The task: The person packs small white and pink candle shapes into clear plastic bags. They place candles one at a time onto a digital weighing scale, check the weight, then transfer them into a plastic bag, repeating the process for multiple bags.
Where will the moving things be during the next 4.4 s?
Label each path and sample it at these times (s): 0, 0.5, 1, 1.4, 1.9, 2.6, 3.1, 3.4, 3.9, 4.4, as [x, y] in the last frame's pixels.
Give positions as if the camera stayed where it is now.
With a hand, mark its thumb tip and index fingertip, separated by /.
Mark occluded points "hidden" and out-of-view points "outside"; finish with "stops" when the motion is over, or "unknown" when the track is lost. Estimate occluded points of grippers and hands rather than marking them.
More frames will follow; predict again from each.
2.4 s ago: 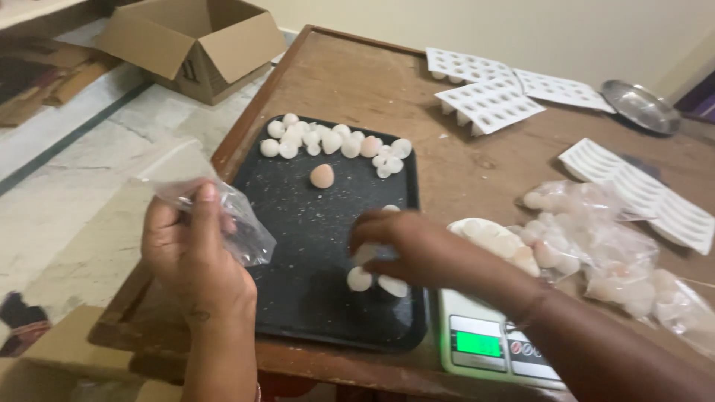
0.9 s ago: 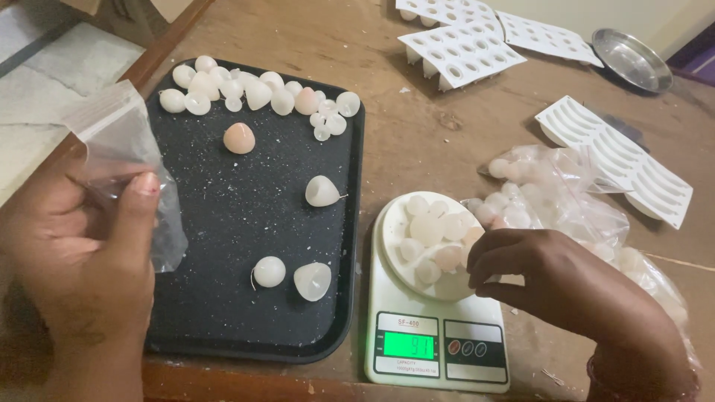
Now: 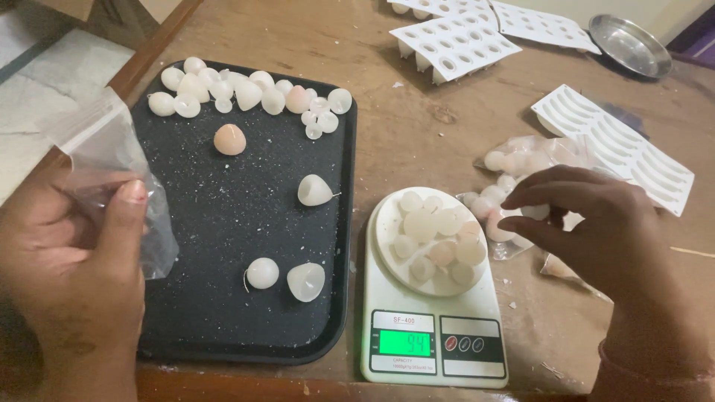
clear plastic zip bag: [125, 173] [118, 173] [121, 171] [122, 173] [130, 172] [131, 174] [137, 173] [140, 174] [141, 174] [148, 174]
small white candle: hidden [494, 233] [482, 242] stops
left hand: [136, 183]/[131, 174] [137, 186]/[133, 177] [139, 190]/[136, 187] [141, 187]/[135, 176] [152, 191]/[146, 191] [153, 195]/[142, 183] [157, 194]/[149, 186] [156, 192]/[150, 188] [159, 194]/[151, 190] [163, 195]/[158, 198]
right hand: [512, 218]/[518, 197] [493, 243]/[480, 211] [485, 251]/[475, 207] [489, 250]/[487, 215] [495, 239]/[496, 209] [504, 237]/[503, 226] [491, 241]/[490, 228] [501, 233]/[499, 226] [506, 228]/[511, 221] [503, 209]/[507, 196]

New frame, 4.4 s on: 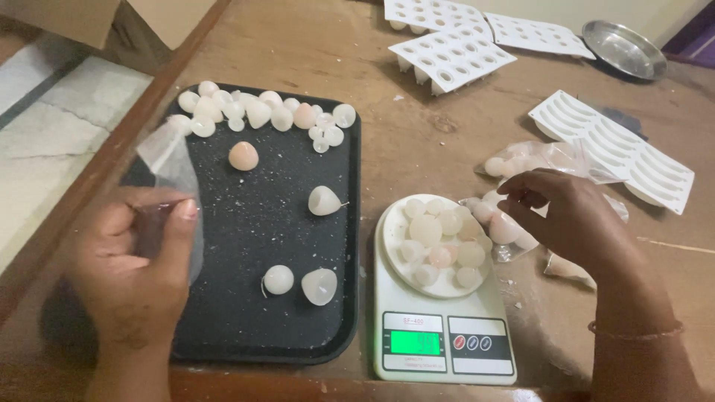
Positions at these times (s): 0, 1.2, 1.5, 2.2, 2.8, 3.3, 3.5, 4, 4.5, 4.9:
clear plastic zip bag: [174, 188] [154, 189] [161, 184] [183, 185] [181, 187] [185, 186] [187, 187] [268, 256] [374, 297] [346, 330]
small white candle: [321, 145] [351, 149] [510, 211] [456, 278] [452, 286] stops
left hand: [188, 206]/[183, 208] [169, 206]/[170, 205] [178, 204]/[175, 200] [193, 203]/[190, 200] [192, 204]/[185, 198] [195, 203]/[189, 202] [195, 203]/[189, 199] [242, 304]/[279, 284] [332, 291]/[338, 288] [345, 332]/[309, 305]
right hand: [502, 209]/[506, 196] [348, 161]/[346, 152] [520, 208]/[513, 194] [455, 298]/[442, 257] [605, 232]/[638, 223] [577, 243]/[584, 231] [571, 250]/[576, 239] [478, 312]/[487, 264] [461, 340]/[433, 292] [420, 332]/[427, 338]

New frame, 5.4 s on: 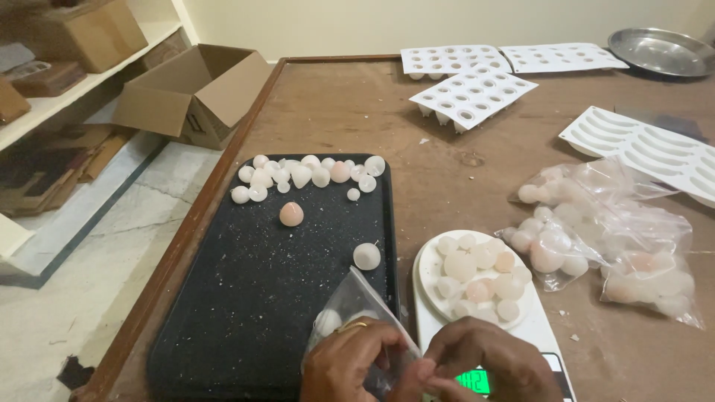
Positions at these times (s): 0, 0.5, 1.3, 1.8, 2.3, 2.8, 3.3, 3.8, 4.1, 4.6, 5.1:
clear plastic zip bag: [357, 318] [361, 313] [425, 300] [413, 292] [406, 324] [397, 348] [407, 345] [376, 345] [397, 374] [414, 366] [422, 382]
left hand: [424, 353]/[400, 352] [420, 359]/[410, 356] [385, 341]/[376, 352] [413, 350]/[404, 352] [391, 356]/[381, 325] [416, 392]/[352, 271] [401, 362]/[367, 265] [386, 362]/[350, 274] [407, 397]/[368, 290] [423, 395]/[400, 309] outside/[412, 324]
right hand: [435, 378]/[452, 373] [430, 367]/[434, 341] [473, 345]/[479, 345] [439, 398]/[430, 371] [442, 401]/[459, 382] outside/[426, 342] outside/[481, 398] [530, 319]/[533, 280] [594, 281]/[605, 240] [555, 294]/[552, 274] [563, 299]/[551, 283]

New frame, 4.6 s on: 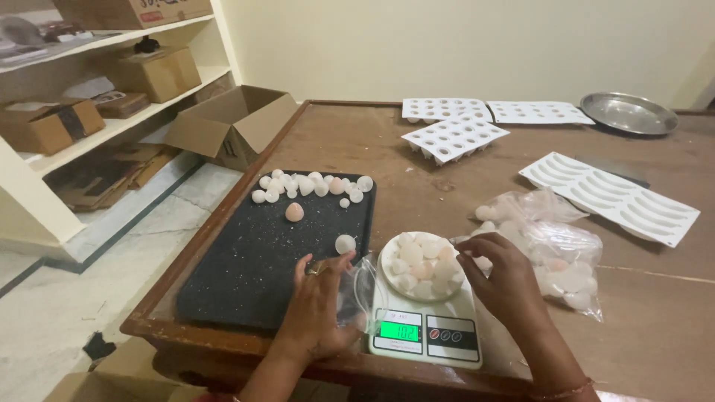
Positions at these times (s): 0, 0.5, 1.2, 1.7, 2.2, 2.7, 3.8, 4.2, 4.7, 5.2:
clear plastic zip bag: [357, 293] [360, 302] [353, 305] [356, 307] stops
small white candle: [423, 290] [423, 290] [424, 287] [424, 286] [393, 297] hidden hidden hidden hidden hidden
white cone candle: [445, 270] [445, 270] [445, 270] [445, 270] [445, 270] [445, 270] [445, 270] [448, 273] [401, 299] [357, 314]
left hand: [363, 315]/[351, 253] [368, 324]/[356, 261] [367, 329]/[356, 263] [368, 329]/[357, 263] [368, 330]/[358, 264] [367, 333]/[359, 264] [368, 330]/[360, 263] [371, 329]/[359, 263] stops
right hand: [458, 256]/[460, 244] [466, 261]/[459, 251] [416, 294]/[414, 276] [417, 297]/[422, 281] [390, 306]/[395, 286] [463, 276]/[472, 272] [466, 263]/[472, 258] [443, 286]/[449, 260] [397, 313]/[402, 284] [480, 261]/[482, 245]

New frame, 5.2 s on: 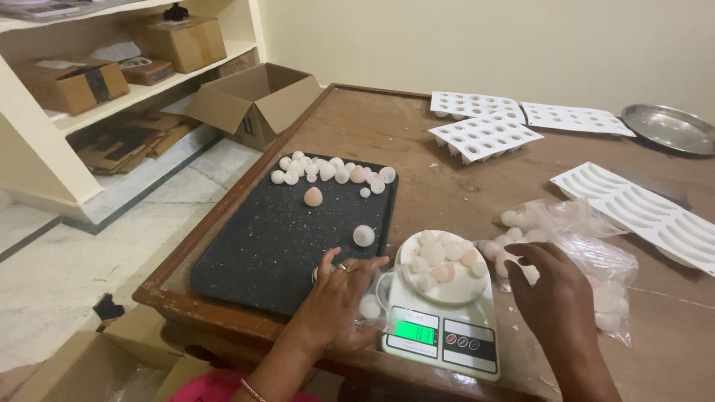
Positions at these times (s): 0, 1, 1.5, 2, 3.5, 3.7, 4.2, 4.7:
white round candle: [425, 283] [406, 293] hidden hidden hidden hidden hidden hidden
right hand: [508, 265]/[510, 249] [414, 304]/[415, 289] [462, 282]/[451, 259] [449, 290]/[441, 257] [422, 305]/[415, 276] [462, 279]/[456, 256] [444, 293]/[439, 286] [448, 283]/[434, 248]

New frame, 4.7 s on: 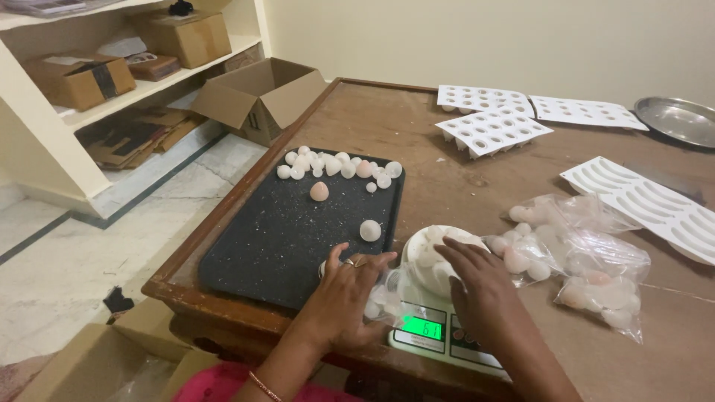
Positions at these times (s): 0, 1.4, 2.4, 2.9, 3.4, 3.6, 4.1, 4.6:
peach candle: [476, 253] [476, 253] [478, 261] [479, 267] hidden hidden hidden hidden
white round candle: [427, 259] [387, 290] hidden hidden hidden hidden hidden hidden
right hand: [454, 279]/[440, 244] [417, 327]/[389, 288] [477, 276]/[480, 250] [476, 277]/[483, 256] [442, 275]/[442, 254] [482, 266]/[483, 239] [441, 289]/[436, 277] [484, 252]/[482, 231]

